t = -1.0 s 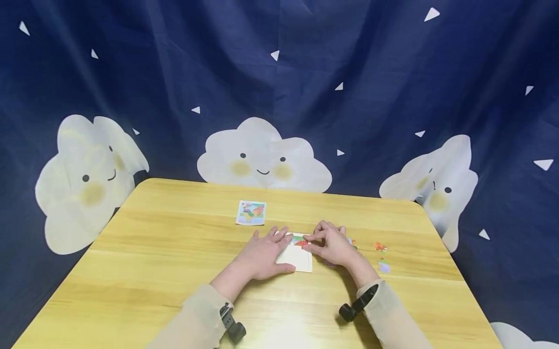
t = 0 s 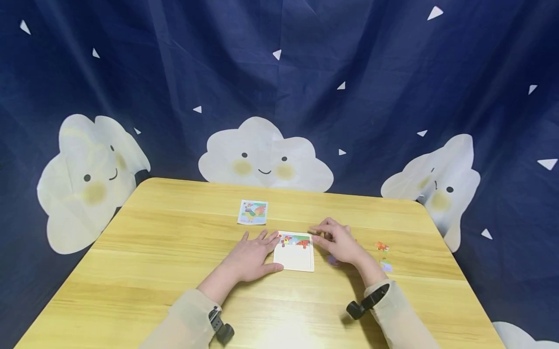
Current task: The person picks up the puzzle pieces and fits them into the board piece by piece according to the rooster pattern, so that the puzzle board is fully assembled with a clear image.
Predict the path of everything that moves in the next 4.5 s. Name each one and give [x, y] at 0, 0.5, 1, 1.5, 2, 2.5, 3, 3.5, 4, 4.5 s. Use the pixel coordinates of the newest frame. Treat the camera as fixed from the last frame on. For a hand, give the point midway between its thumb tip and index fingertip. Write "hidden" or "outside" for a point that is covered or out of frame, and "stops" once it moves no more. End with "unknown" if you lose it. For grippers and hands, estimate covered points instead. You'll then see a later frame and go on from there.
purple and yellow puzzle piece: hidden [330, 238] [331, 238] [330, 238] [329, 239] [329, 240] [323, 239] [305, 244] [293, 248] [287, 248]
right hand: [310, 235] [329, 235] [329, 241] [330, 242] [328, 242] [328, 243] [321, 243] [305, 245] [292, 248] [284, 249]

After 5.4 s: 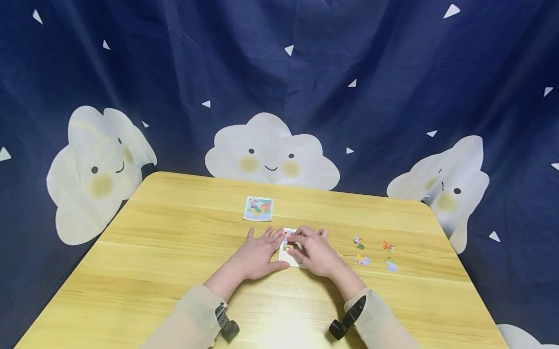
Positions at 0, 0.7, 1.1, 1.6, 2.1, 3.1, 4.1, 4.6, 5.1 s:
right hand: [285, 247] [286, 248] [288, 247] [289, 248] [291, 246] [334, 248] [359, 242] [357, 244] [354, 244]

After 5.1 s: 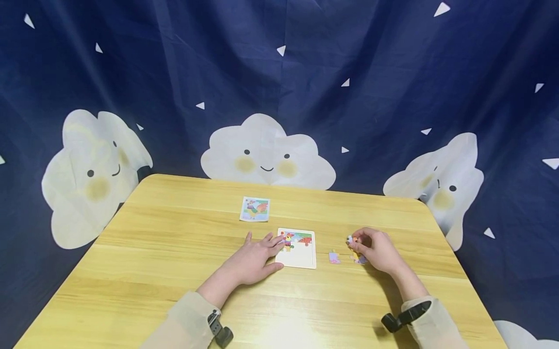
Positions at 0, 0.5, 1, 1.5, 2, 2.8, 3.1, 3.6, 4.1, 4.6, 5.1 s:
green and blue puzzle piece: [352, 240] [348, 239] [340, 237] [335, 237] [327, 237] [311, 240] [305, 241] [300, 244] [297, 244] stops
right hand: [350, 243] [346, 239] [340, 240] [336, 238] [327, 239] [313, 242] [309, 243] [303, 246] [298, 248] [296, 248] [293, 247]

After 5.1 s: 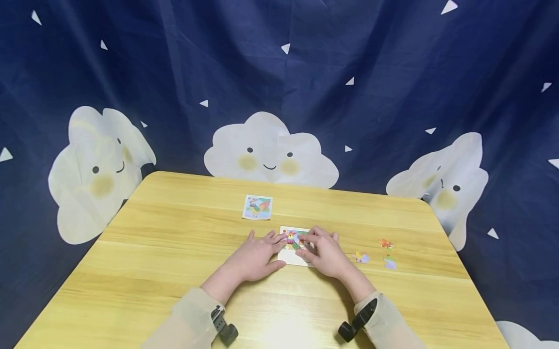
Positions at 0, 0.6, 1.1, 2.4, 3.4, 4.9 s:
right hand: [295, 245] [296, 245] [296, 245] [295, 247] [341, 247] [385, 247]

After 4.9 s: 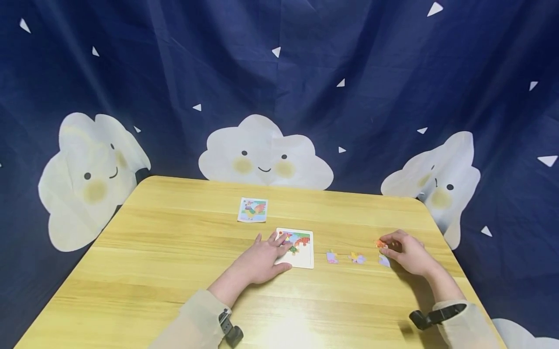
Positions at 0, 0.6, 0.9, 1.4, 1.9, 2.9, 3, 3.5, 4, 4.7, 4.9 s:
orange puzzle piece: [383, 244] [379, 243] [376, 242] [374, 242] [359, 240] [317, 243] [314, 243] [302, 245] stops
right hand: [380, 247] [378, 247] [375, 245] [372, 246] [356, 243] [313, 246] [310, 246] [301, 248] stops

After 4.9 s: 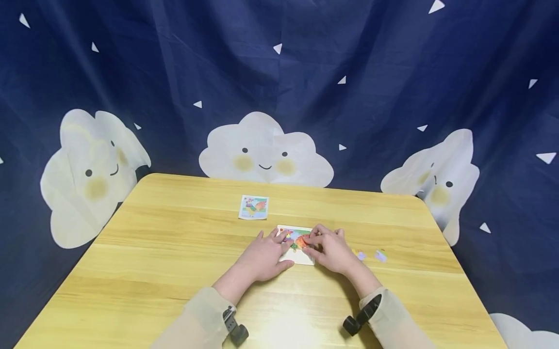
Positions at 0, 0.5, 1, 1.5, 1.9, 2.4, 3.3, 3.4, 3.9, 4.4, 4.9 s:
right hand: [302, 246] [301, 246] [304, 246] [305, 247] [305, 248] [306, 248] [306, 247] [306, 247] [306, 248] [309, 245] [324, 246]

